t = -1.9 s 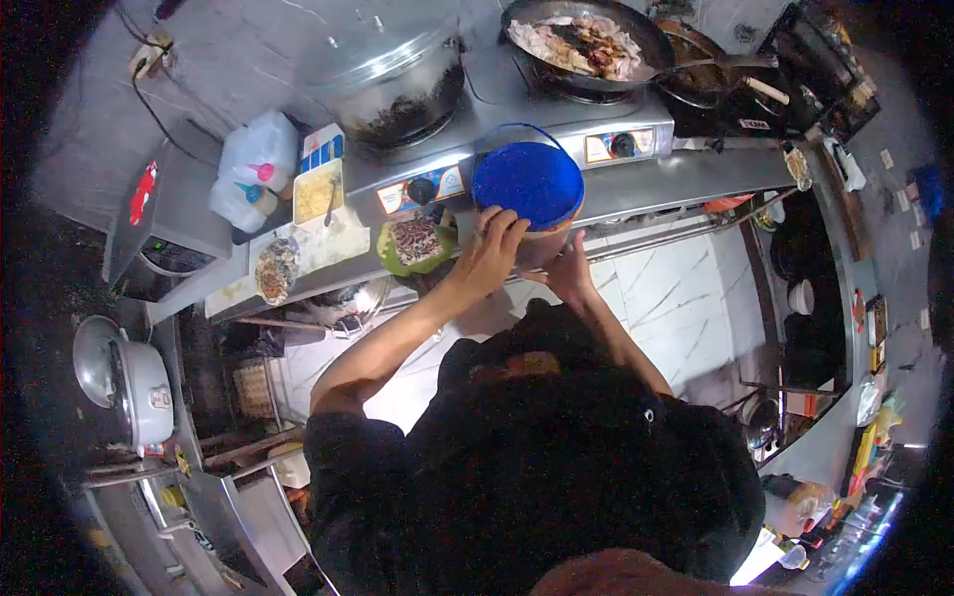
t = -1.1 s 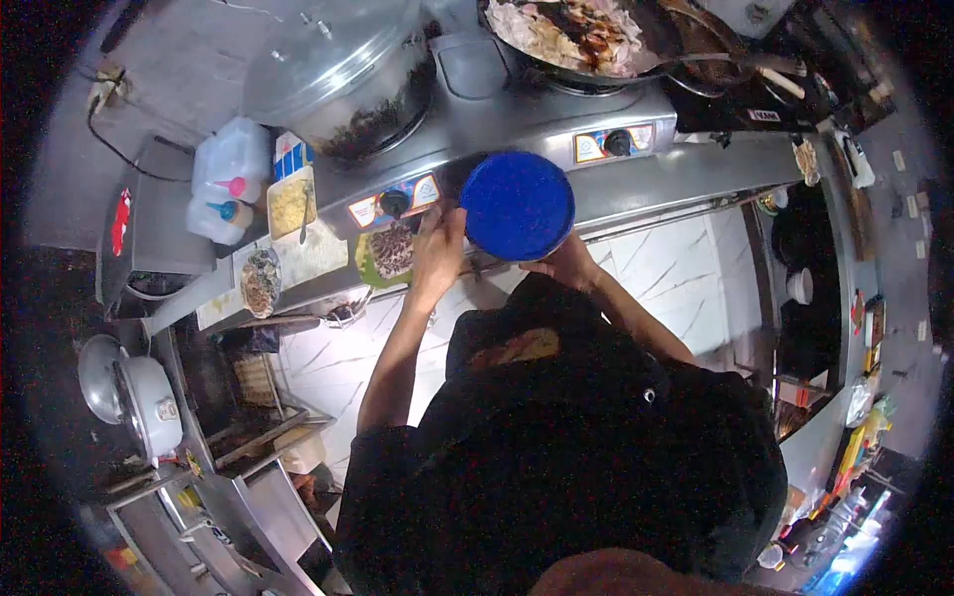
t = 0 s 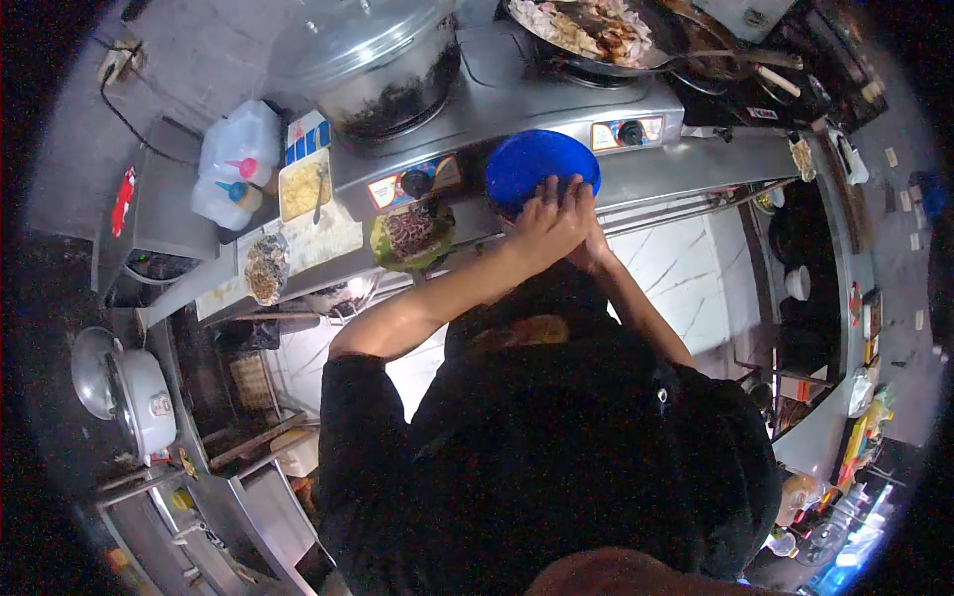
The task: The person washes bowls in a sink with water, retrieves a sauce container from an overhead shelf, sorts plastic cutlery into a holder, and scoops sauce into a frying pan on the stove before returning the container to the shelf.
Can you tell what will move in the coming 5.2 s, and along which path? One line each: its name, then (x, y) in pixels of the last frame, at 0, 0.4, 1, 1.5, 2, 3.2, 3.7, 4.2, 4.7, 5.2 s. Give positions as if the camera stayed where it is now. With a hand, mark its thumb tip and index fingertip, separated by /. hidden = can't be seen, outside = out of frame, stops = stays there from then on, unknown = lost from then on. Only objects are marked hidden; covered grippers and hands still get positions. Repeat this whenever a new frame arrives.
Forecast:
plastic tub of red sauce: (543, 197) (549, 195) (544, 186) (542, 187) (543, 191) (741, 334) (804, 374) (844, 333) (882, 313) (888, 291)
round blue lid: (543, 170) (531, 131) (496, 110) (504, 96) (504, 96) (504, 96) (504, 96) hidden hidden hidden
left hand: (577, 206)/(584, 182) (499, 113)/(489, 98) (440, 118)/(451, 106) (457, 122)/(463, 121) (504, 202)/(489, 183) (736, 331)/(740, 309) (821, 356)/(818, 348) (857, 317)/(859, 311) (885, 297)/(887, 293) (900, 288)/(892, 272)
right hand: (598, 195)/(554, 191) (596, 194)/(550, 200) (596, 195)/(553, 199) (591, 194)/(553, 197) (588, 200)/(554, 199) (761, 368)/(722, 352) (801, 402)/(784, 380) (832, 359)/(821, 339) (852, 347)/(842, 351) (876, 464)/(874, 468)

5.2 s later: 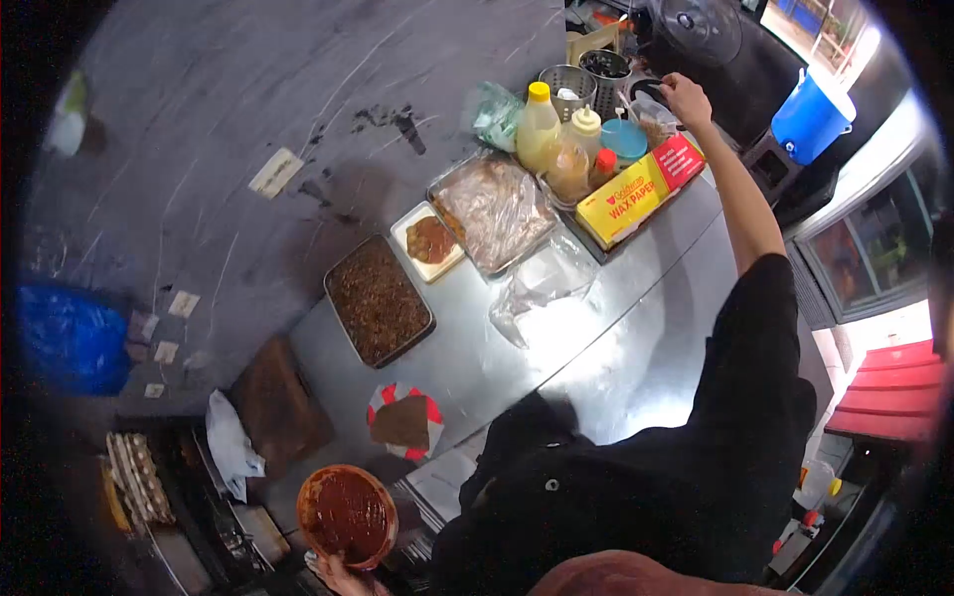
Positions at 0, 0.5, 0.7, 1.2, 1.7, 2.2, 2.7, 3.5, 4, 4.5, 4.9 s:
plastic tub of red sauce: (349, 517) (348, 477) (352, 472) (358, 462) (357, 469) (354, 468) (354, 458) (356, 462) (358, 471) (358, 454) (358, 455)
left hand: (330, 553)/(321, 541) (326, 509)/(324, 503) (327, 502)/(329, 497) (332, 497)/(334, 496) (331, 504)/(330, 501) (327, 504)/(330, 500) (327, 491)/(325, 487) (328, 503)/(318, 496) (340, 521)/(327, 516) (327, 484)/(321, 480) (325, 484)/(319, 481)
right hand: (660, 84)/(664, 79) (639, 59)/(642, 59) (619, 55)/(622, 51) (611, 33)/(614, 30) outside/(653, 1) (631, 55)/(633, 55) (592, 55)/(596, 53) (594, 56)/(595, 53) (581, 53)/(587, 53) (597, 13)/(603, 14) (625, 6)/(633, 9)

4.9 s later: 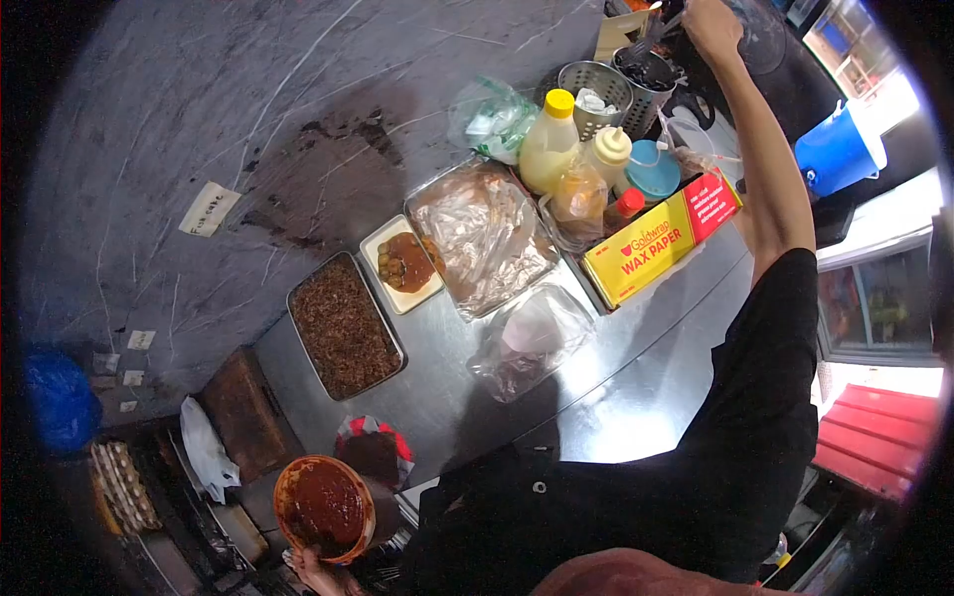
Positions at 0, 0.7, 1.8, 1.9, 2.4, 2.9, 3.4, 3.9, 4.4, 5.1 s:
left hand: (300, 545)/(294, 531) (300, 541)/(293, 530) (302, 535)/(297, 527) (303, 535)/(297, 527) (304, 535)/(299, 528) (309, 538)/(303, 531) (312, 541)/(307, 535) (314, 542)/(309, 537) (318, 543)/(312, 538) (318, 548)/(316, 540)
right hand: (692, 6)/(700, 12) (674, 25)/(682, 22) (678, 63)/(687, 77) (666, 58)/(671, 72) (688, 47)/(694, 49) (681, 53)/(688, 65) (680, 33)/(687, 35) (673, 58)/(678, 58) (656, 85)/(654, 79) (642, 83)/(647, 78)

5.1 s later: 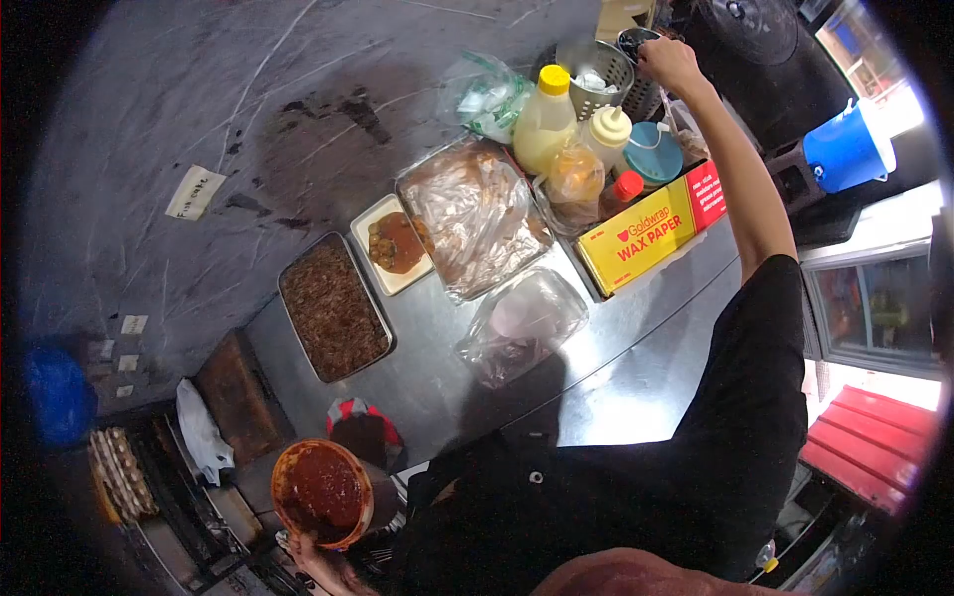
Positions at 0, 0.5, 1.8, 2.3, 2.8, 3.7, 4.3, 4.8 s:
plastic tub of red sauce: (328, 495) (328, 497) (332, 495) (335, 495) (337, 496) (326, 500) (305, 493) (303, 493)
perforated metal holder of black cutlery: (639, 72) (639, 72) (639, 72) (639, 72) (639, 72) (649, 58) (662, 57) (715, 33)
left hand: (302, 532)/(301, 525) (300, 533)/(300, 523) (313, 533)/(308, 528) (307, 533)/(307, 521) (313, 534)/(311, 530) (317, 532)/(309, 528) (300, 518)/(291, 515) (289, 509)/(285, 508)
right hand: (645, 63)/(650, 58) outside/(700, 5) (652, 42)/(639, 31) (695, 15)/(687, 7) (681, 21)/(678, 12) (675, 56)/(663, 61) (681, 52)/(669, 55) (769, 26)/(764, 20)

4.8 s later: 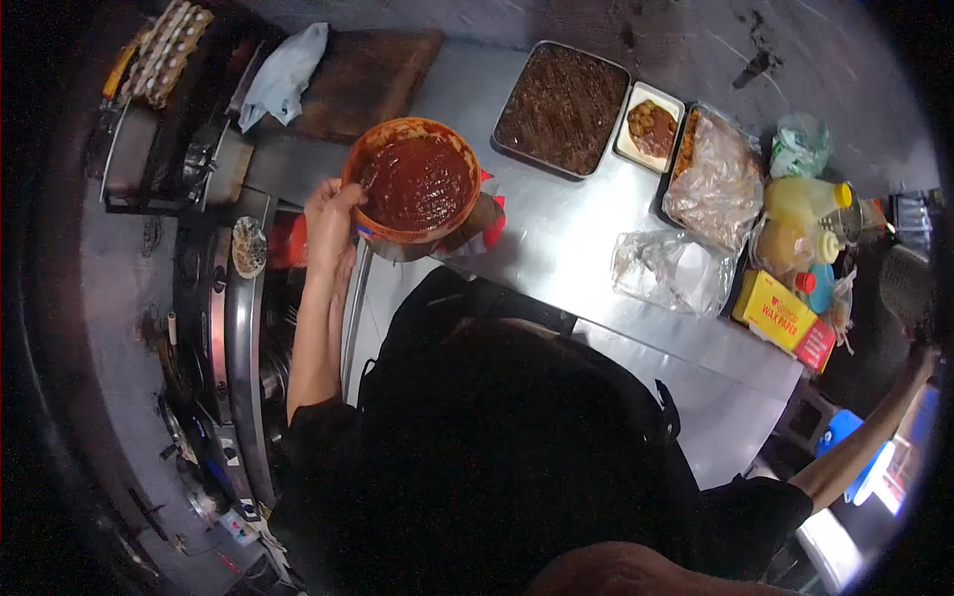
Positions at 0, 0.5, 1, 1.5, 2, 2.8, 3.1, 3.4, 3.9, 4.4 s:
plastic tub of red sauce: (413, 186) (426, 187) (407, 204) stops
perforated metal holder of black cutlery: (908, 289) (739, 298) (557, 264) (572, 267) (570, 282) (568, 308) (574, 307) (577, 299) (567, 307) (567, 307)
black plastic fork: hidden hidden hidden hidden hidden hidden hidden hidden (595, 310) (627, 319)
left hand: (357, 188)/(353, 184) (378, 191)/(377, 184) (339, 194)/(354, 191) (378, 203)/(376, 168) (518, 243)/(551, 203) (552, 248)/(593, 200) (542, 236)/(593, 189) (510, 173)/(573, 163) (531, 207)/(565, 173) (510, 199)/(559, 173)
right hand: (925, 325)/(926, 321) (798, 374)/(800, 356) (595, 287)/(611, 248) (617, 274)/(622, 242) (605, 313)/(628, 294) (604, 320)/(613, 311) (619, 319)/(641, 307) (600, 324)/(602, 294) (615, 295)/(625, 289) (696, 358)/(698, 345)

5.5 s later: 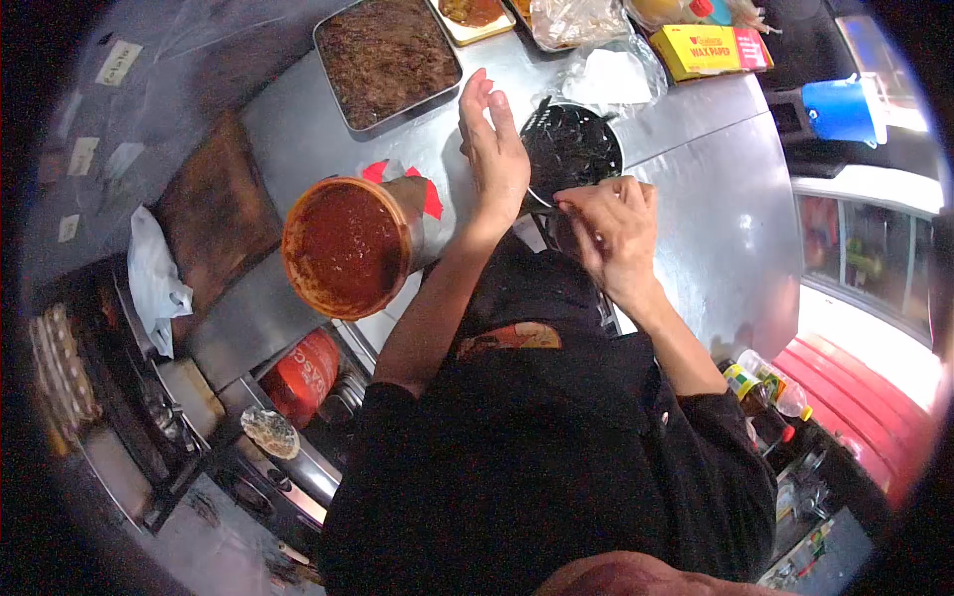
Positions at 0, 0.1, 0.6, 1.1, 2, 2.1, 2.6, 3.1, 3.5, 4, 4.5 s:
perforated metal holder of black cutlery: (569, 153) (570, 152) (568, 156) (552, 177) (576, 215) (571, 213) (560, 207) (565, 203) (564, 197) (563, 177) (564, 147)
black plastic spoon: hidden hidden hidden hidden hidden hidden (582, 204) (619, 245) (690, 139) (714, 233) hidden
left hand: (497, 95)/(479, 75) (501, 94)/(475, 74) (505, 95)/(472, 73) (465, 113)/(454, 89) (590, 109)/(602, 86) (593, 111)/(606, 89) (595, 117)/(603, 89) (588, 114)/(593, 84) (587, 111)/(589, 78) (556, 86)/(559, 62) (469, 41)/(458, 25)
right hand: (576, 209)/(577, 199) (567, 217)/(573, 200) (616, 169)/(623, 160) (600, 180)/(594, 144) (621, 190)/(613, 174) (617, 199)/(610, 183) (617, 231)/(613, 215) (664, 281)/(661, 274) (795, 158)/(793, 153) (636, 145)/(637, 125) (584, 119)/(566, 111)

